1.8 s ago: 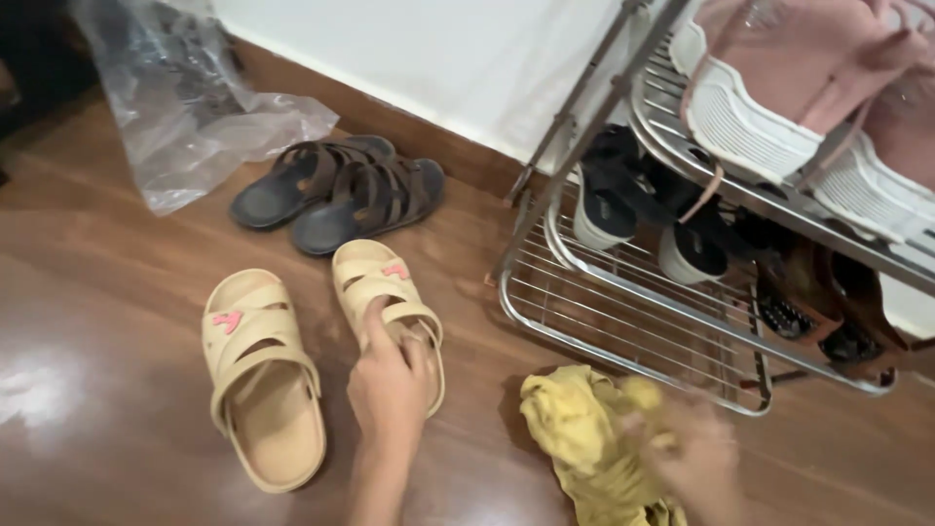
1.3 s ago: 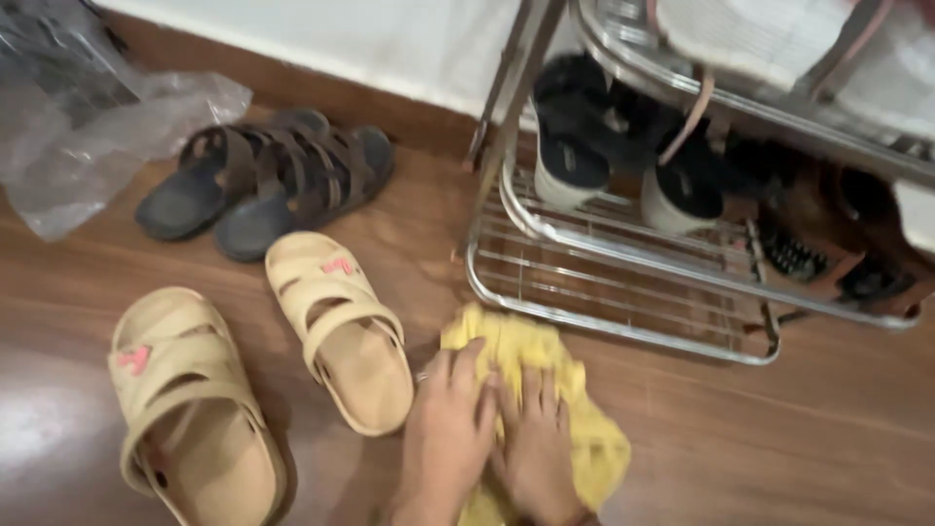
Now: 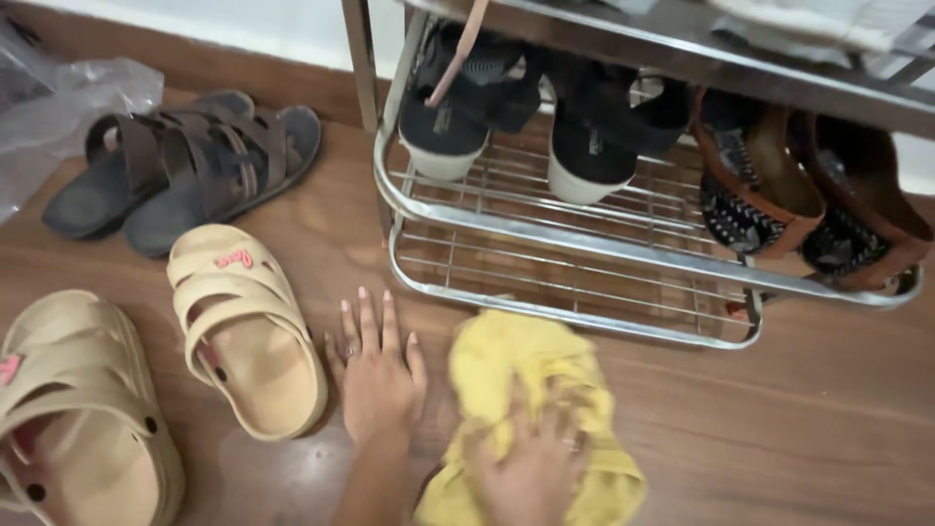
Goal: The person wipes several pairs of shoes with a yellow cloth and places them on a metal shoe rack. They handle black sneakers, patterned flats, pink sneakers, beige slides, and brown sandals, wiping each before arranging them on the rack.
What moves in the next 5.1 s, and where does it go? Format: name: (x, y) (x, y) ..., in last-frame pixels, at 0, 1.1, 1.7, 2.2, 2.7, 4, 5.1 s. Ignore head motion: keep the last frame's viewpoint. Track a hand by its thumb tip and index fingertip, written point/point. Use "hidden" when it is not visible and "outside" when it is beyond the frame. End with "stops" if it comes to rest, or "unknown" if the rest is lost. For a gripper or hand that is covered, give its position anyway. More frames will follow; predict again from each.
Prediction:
yellow cloth: (529, 424) (517, 326) (632, 313) (612, 401) (609, 444) (651, 463) (636, 453)
beige slide with pink lettering: (245, 330) (245, 330) (245, 330) (245, 330) (229, 324) (622, 296) (658, 282)
left hand: (412, 339)/(384, 293) (405, 345)/(377, 303) (401, 341)/(373, 295) (405, 343)/(376, 297) (244, 364)/(136, 340) (628, 245)/(616, 245) (209, 310)/(178, 294)
right hand: (495, 418)/(535, 370) (484, 321)/(488, 316) (653, 286)/(670, 281) (584, 415)/(598, 390) (592, 408)/(615, 380) (630, 427)/(638, 402) (615, 423)/(631, 402)

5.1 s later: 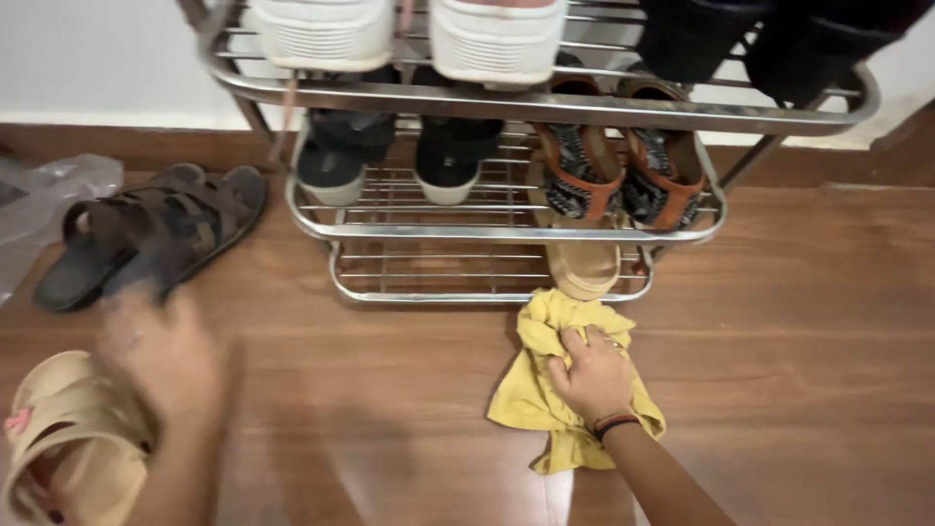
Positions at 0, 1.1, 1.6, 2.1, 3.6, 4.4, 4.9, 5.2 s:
yellow cloth: (573, 380) (558, 382) (575, 381) (569, 383) (583, 386) (588, 385) (469, 380) (356, 385)
beige slide with pink lettering: (576, 241) (576, 241) (576, 241) (576, 241) (584, 249) (594, 253) (600, 248) (600, 248)
beige slide with pink charm: (76, 446) (237, 432) (478, 329) (485, 300) (510, 229) (512, 234) (523, 236) (523, 236)
left hand: (206, 319)/(179, 308) (199, 392)/(241, 349) (482, 285)/(499, 256) (469, 274)/(465, 270) (589, 314)/(610, 269) (571, 292)/(584, 278) (306, 362)/(307, 320) (157, 295)/(134, 275)
right hand: (553, 359)/(564, 340) (554, 359)/(565, 342) (552, 362)/(567, 341) (554, 363)/(568, 345) (552, 360)/(566, 336) (551, 360)/(562, 338) (457, 381)/(481, 360) (368, 387)/(380, 369)

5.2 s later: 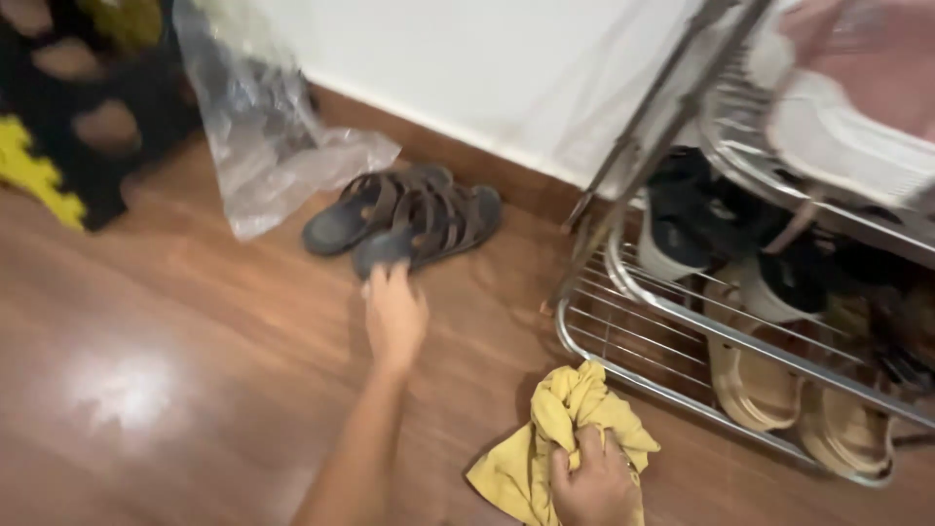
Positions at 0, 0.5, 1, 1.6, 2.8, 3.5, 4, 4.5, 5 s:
yellow cloth: (567, 446) (556, 441) (553, 415) (556, 425) (649, 516) stops
brown strappy sandal: (431, 231) (452, 280) (442, 285) (442, 285) (559, 404) (572, 442) (654, 345) (686, 332) (673, 352)
brown strappy sandal: (370, 207) (370, 207) (375, 197) (410, 286) (462, 409) (448, 405) (447, 405) (448, 404) (450, 397)
left hand: (418, 286)/(406, 262) (477, 313)/(469, 313) (378, 216)/(361, 200) (451, 326)/(430, 290) (504, 412)/(478, 419) (450, 423)/(447, 397) (461, 435)/(448, 395) (448, 426)/(449, 398) (447, 414)/(452, 402)
right hand: (561, 448)/(578, 435) (555, 444)/(568, 429) (554, 443)/(562, 429) (553, 439)/(568, 424) (497, 481)/(532, 436) outside/(576, 500) (606, 374)/(637, 349) (643, 348)/(673, 326) (522, 415)/(557, 394)

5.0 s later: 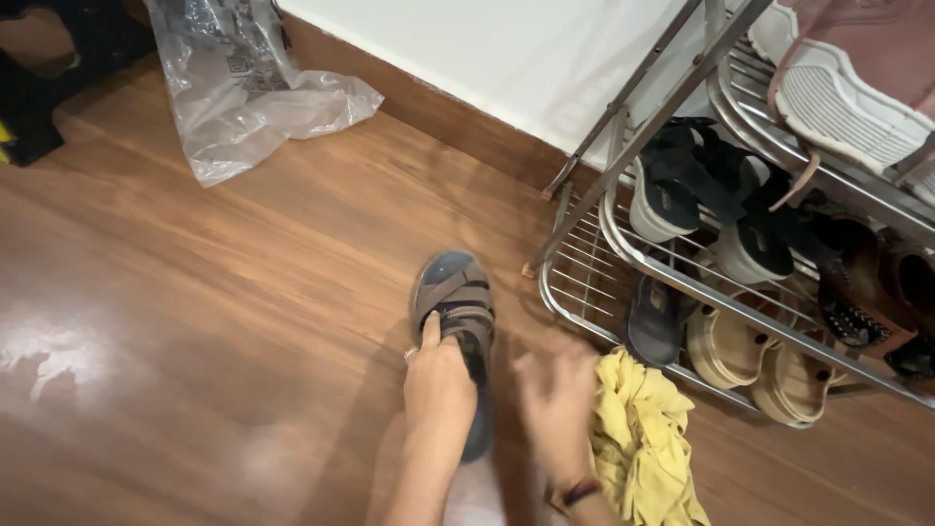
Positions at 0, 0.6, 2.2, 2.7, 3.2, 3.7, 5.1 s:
yellow cloth: (643, 438) (643, 438) hidden (500, 198) (351, 219) (559, 378) (681, 443)
brown strappy sandal: (454, 348) (522, 361) (587, 256) (587, 256) (587, 256) (587, 256) (635, 290)
left hand: (449, 364)/(452, 352) (404, 317)/(410, 283) (441, 309)/(419, 278) (353, 291)/(337, 274) (344, 288)/(311, 288) (343, 297)/(292, 298) (611, 339)/(579, 287)
right hand: (521, 363)/(552, 344) (498, 453)/(530, 413) unknown

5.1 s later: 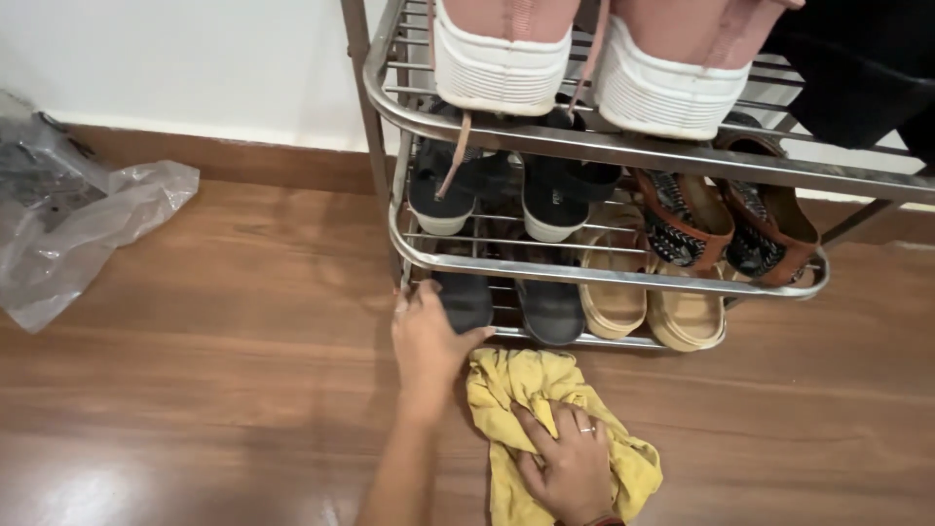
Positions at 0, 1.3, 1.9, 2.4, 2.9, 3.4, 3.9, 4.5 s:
yellow cloth: (552, 431) (534, 427) (534, 427) (550, 449) (527, 428) (799, 398) (576, 430) outside
brown strappy sandal: (462, 285) (467, 331) stops
left hand: (484, 332)/(436, 289) (530, 460)/(520, 419) (478, 463)/(471, 444) (666, 431)/(629, 350) (581, 336)/(587, 304) (653, 365)/(638, 321) (536, 339)/(527, 320) outside
right hand: (522, 452)/(519, 403) (517, 457)/(507, 439) (626, 406)/(641, 399) (644, 389)/(615, 371) (583, 365)/(581, 341) outside (562, 357)/(547, 321) outside

